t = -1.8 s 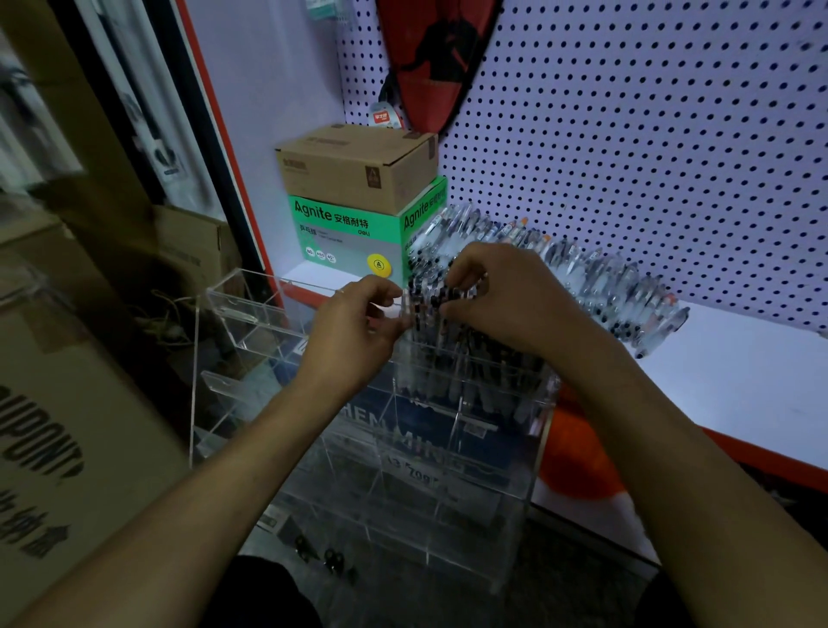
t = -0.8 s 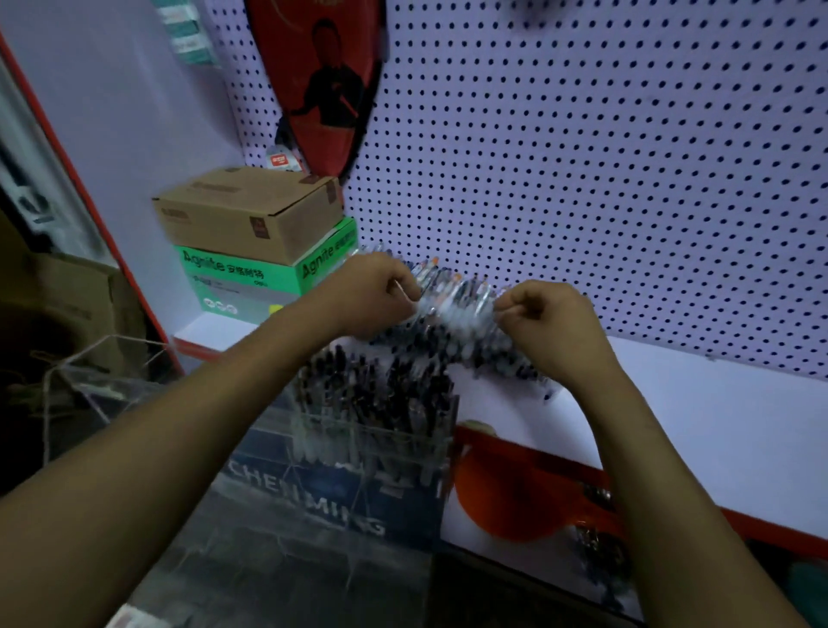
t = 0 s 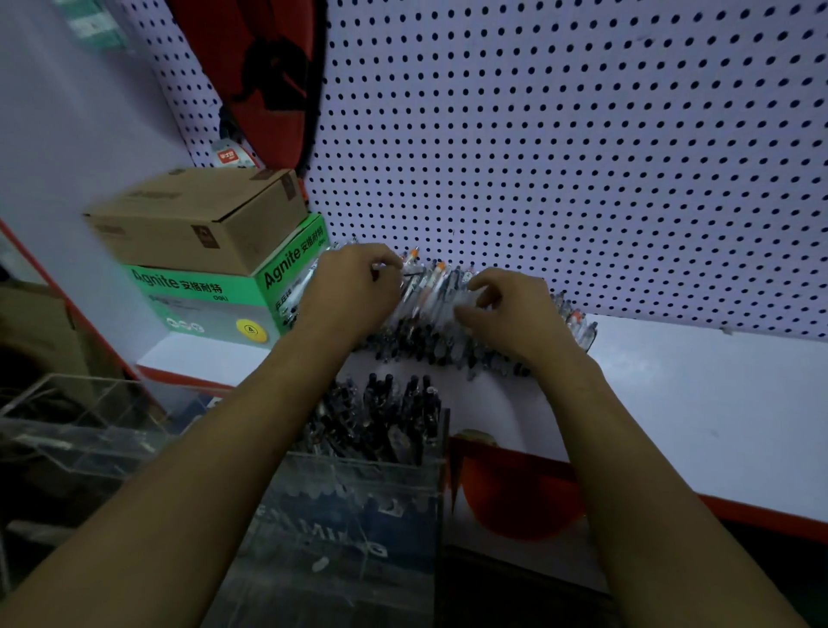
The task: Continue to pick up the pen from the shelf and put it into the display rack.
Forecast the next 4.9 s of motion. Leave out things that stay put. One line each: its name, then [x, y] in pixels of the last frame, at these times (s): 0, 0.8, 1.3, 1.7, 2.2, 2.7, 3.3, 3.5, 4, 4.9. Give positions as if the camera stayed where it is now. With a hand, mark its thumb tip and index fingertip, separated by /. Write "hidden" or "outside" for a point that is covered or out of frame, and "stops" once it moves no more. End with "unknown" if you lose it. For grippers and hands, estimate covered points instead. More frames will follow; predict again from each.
clear pen with black clip: hidden [347, 236] [196, 341] [111, 361] [166, 386] [228, 415] hidden hidden hidden hidden
clear pen with black clip: hidden [440, 271] [278, 284] [207, 332] [226, 328] [241, 403] hidden hidden hidden hidden
left hand: [386, 262]/[402, 261] [346, 230]/[356, 228] [193, 373]/[225, 363] [166, 408]/[157, 405] [189, 399]/[172, 417] [205, 434]/[223, 388] [237, 392]/[257, 366] [381, 378]/[399, 366] [557, 366]/[550, 378] [562, 358]/[527, 390]
right hand: [456, 304]/[467, 284] [457, 258]/[446, 274] [289, 303]/[295, 311] [173, 382]/[189, 374] [198, 352]/[211, 365] [226, 349]/[216, 347] [411, 338]/[395, 340] [519, 346]/[502, 351] [678, 409]/[669, 415] [604, 396]/[604, 368]

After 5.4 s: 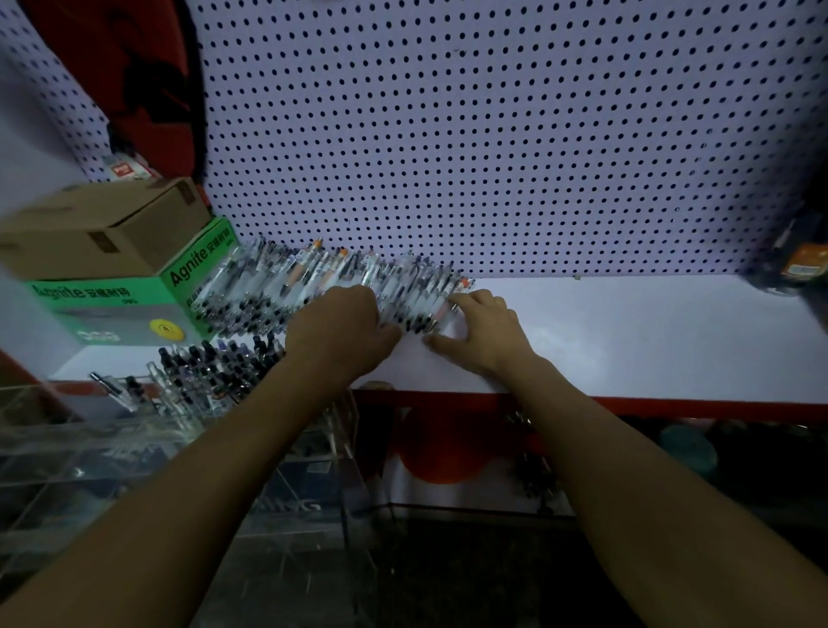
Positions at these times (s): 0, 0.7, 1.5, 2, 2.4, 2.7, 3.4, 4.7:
clear pen with black clip: hidden [369, 279] [383, 245] [240, 254] [37, 326] outside [82, 361] hidden
pink pen with orange-red top: [452, 297] [453, 299] [483, 267] [382, 261] [212, 275] [92, 282] [133, 379] hidden
left hand: [394, 317]/[362, 331] [390, 311]/[362, 323] [373, 282]/[351, 307] [281, 300]/[260, 304] [94, 327]/[116, 341] [34, 368]/outside [102, 378]/[95, 384] [298, 261]/[282, 273]
right hand: [428, 334]/[449, 293] [425, 329]/[448, 308] [491, 269]/[485, 277] [355, 284]/[355, 286] [197, 286]/[187, 320] [96, 314]/[94, 308] [125, 352]/[123, 356] [328, 290]/[338, 279]

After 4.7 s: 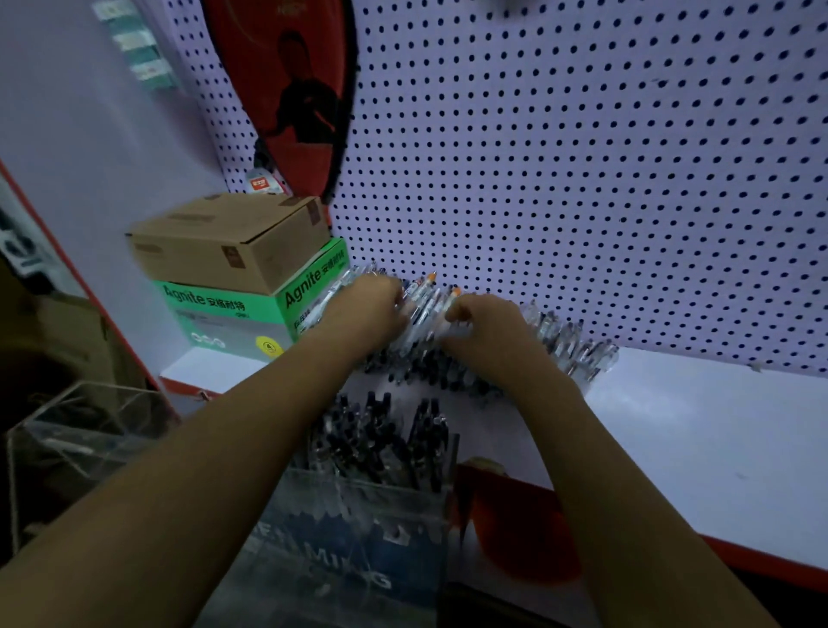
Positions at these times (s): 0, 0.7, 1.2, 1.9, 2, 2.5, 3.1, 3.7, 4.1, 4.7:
pale pen with orange top: [419, 295] [408, 290] [355, 243] [140, 361] [142, 358] [193, 407] [226, 450] stops
white printed pen: hidden [450, 303] [438, 272] [232, 292] [218, 293] [231, 397] hidden hidden hidden hidden
left hand: [413, 299]/[394, 309] [402, 285]/[388, 288] [347, 245]/[344, 252] [176, 404]/[190, 401] [175, 406]/[190, 408] [199, 420]/[206, 420] [176, 418]/[200, 388] [362, 338]/[374, 326] [391, 346]/[416, 315] [392, 335]/[418, 316]
right hand: [442, 338]/[453, 326] [457, 296]/[447, 305] [442, 270]/[438, 272] [189, 358]/[199, 352] [178, 345]/[198, 366] [216, 384]/[237, 382] [271, 350]/[261, 349] [457, 304]/[449, 320] [451, 328]/[450, 321] [424, 312]/[431, 305]

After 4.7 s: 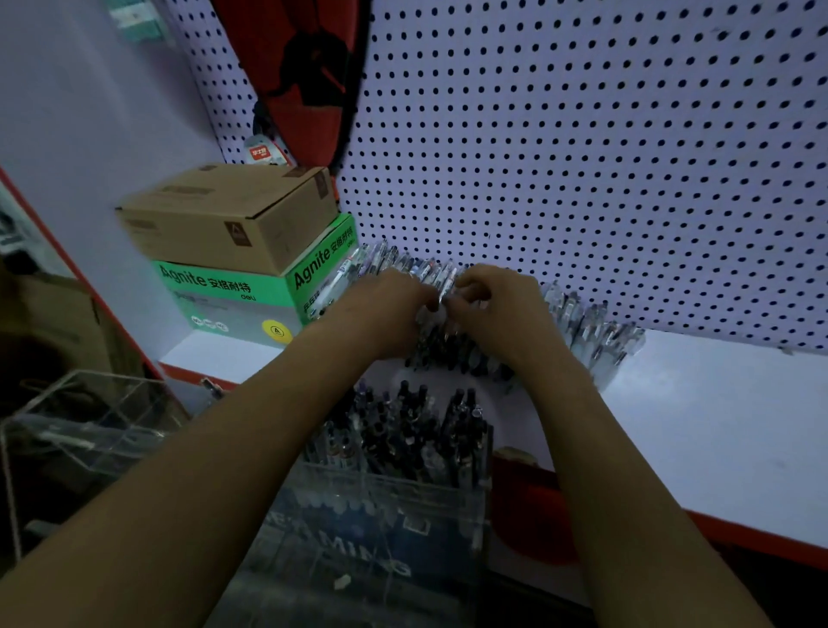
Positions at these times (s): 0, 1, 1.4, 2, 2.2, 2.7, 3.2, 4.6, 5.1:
clear pen with black clip: [428, 306] [305, 249] [164, 356] [208, 381] [202, 401] [197, 401] [192, 408] hidden hidden
peach pen with orange top: [452, 295] [397, 245] [275, 282] [231, 323] [254, 327] [258, 360] [226, 401] hidden hidden
left hand: [410, 318]/[436, 297] [295, 244]/[302, 241] [205, 371]/[211, 366] [215, 402]/[202, 401] [221, 418]/[200, 405] [206, 423]/[192, 423] [197, 426]/[192, 411] [225, 365]/[246, 356] [424, 326]/[440, 300]
right hand: [446, 294]/[452, 286] [416, 247]/[407, 255] [248, 360]/[261, 346] [180, 323]/[221, 370] [226, 339]/[259, 348] [227, 353]/[245, 325] [227, 369]/[241, 372] [348, 341]/[342, 337] [539, 312]/[530, 322]

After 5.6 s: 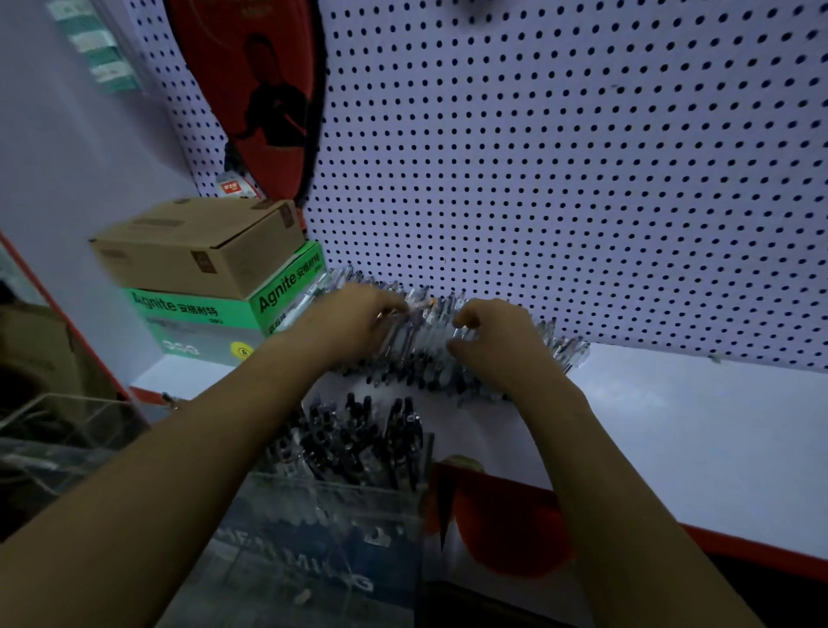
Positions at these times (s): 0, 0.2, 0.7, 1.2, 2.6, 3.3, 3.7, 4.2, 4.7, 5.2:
peach pen with orange clip: [422, 315] [405, 307] [389, 282] [352, 253] [146, 405] [139, 423] [161, 426] [173, 431] hidden hidden
clear pen with black clip: hidden hidden [453, 308] [436, 266] [209, 349] [189, 372] [185, 403] [175, 409] hidden hidden
left hand: [390, 316]/[411, 308] [394, 293]/[402, 288] [380, 282]/[378, 279] [345, 252]/[328, 263] [158, 415]/[152, 407] [147, 417]/[146, 409] [151, 425]/[159, 421] [161, 437]/[165, 429] [128, 422]/[158, 407] [350, 342]/[368, 338]
right hand: [450, 341]/[456, 319] [424, 363]/[439, 325] [442, 303]/[440, 298] [442, 266]/[429, 271] [170, 379]/[199, 358] [183, 361]/[205, 346] [186, 398]/[194, 395] [186, 396]/[174, 392] [224, 359]/[229, 366] [463, 321]/[453, 321]

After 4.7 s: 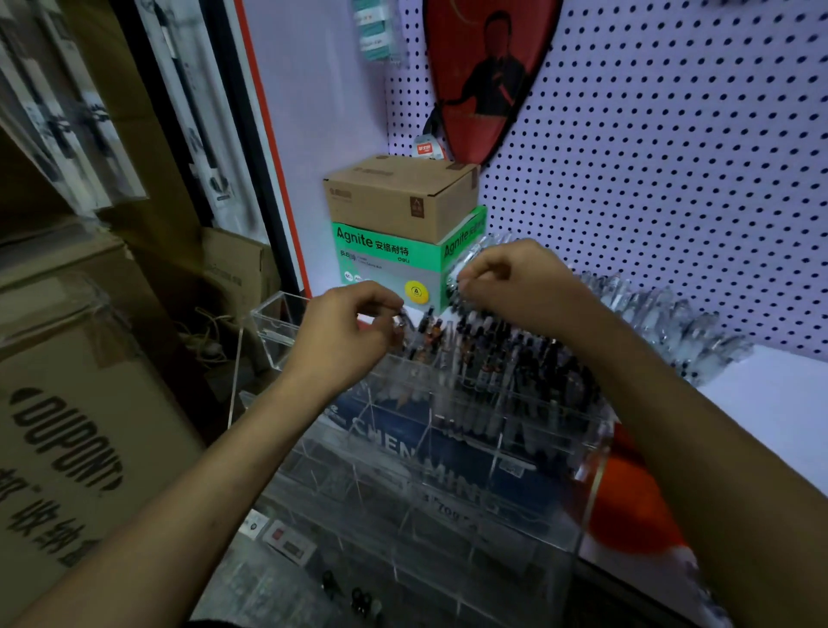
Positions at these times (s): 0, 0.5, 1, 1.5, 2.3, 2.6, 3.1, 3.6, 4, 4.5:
clear pen with black clip: hidden hidden hidden [577, 263] [560, 199] [465, 245] [314, 274] [356, 290] [370, 308] [388, 322]
clear pen with red and white top: hidden hidden hidden [619, 305] [595, 242] [522, 221] [408, 234] [420, 264] [414, 282] [418, 302]
left hand: [381, 315]/[402, 308] [545, 290]/[558, 290] [574, 308]/[580, 290] [575, 259]/[575, 256] [542, 198]/[542, 203] [470, 250]/[476, 243] [345, 290]/[345, 320] [380, 323]/[383, 303] [388, 299]/[381, 293] [388, 313]/[378, 305]
right hand: [460, 280]/[459, 287] [658, 288]/[648, 287] [638, 321]/[638, 309] [590, 312]/[611, 290] [603, 247]/[598, 254] [522, 250]/[522, 252] [402, 268]/[411, 280] [398, 291]/[428, 308] [405, 290]/[421, 287] [413, 284]/[417, 281]

